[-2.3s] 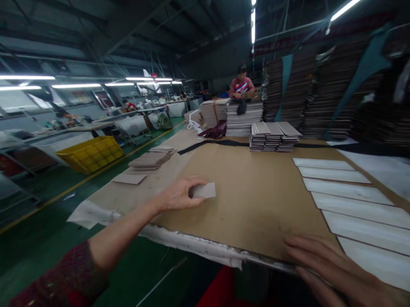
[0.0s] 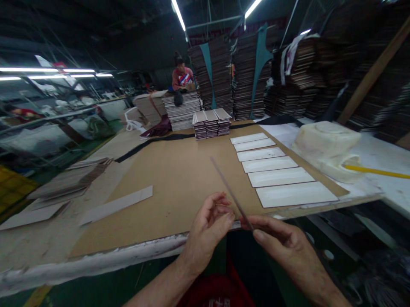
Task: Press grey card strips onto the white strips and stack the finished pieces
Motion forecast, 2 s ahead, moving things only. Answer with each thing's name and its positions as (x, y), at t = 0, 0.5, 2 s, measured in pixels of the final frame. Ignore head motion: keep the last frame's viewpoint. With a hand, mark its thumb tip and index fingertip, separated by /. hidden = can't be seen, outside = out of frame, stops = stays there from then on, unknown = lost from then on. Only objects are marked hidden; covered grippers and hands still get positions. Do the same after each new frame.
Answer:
grey card strip: (232, 194) (371, 189) (358, 190)
left hand: (233, 213)/(227, 196) (271, 209)/(263, 193) (269, 209)/(259, 192)
right hand: (254, 230)/(246, 219) (377, 244)/(358, 226) (368, 236)/(347, 221)

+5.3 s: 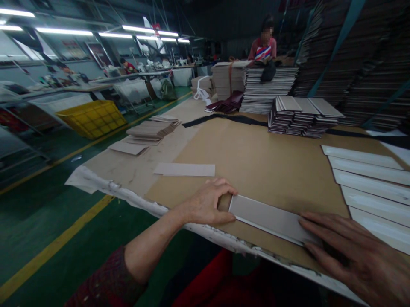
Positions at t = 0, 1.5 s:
left hand: (235, 221)/(239, 198) (235, 212)/(239, 199)

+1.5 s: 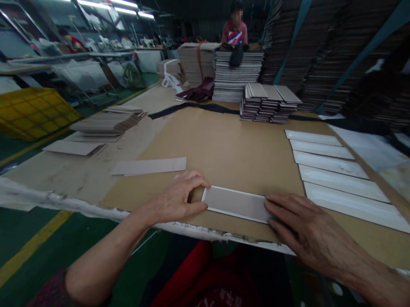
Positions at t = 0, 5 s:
left hand: (207, 205)/(211, 191) (153, 181)/(161, 166)

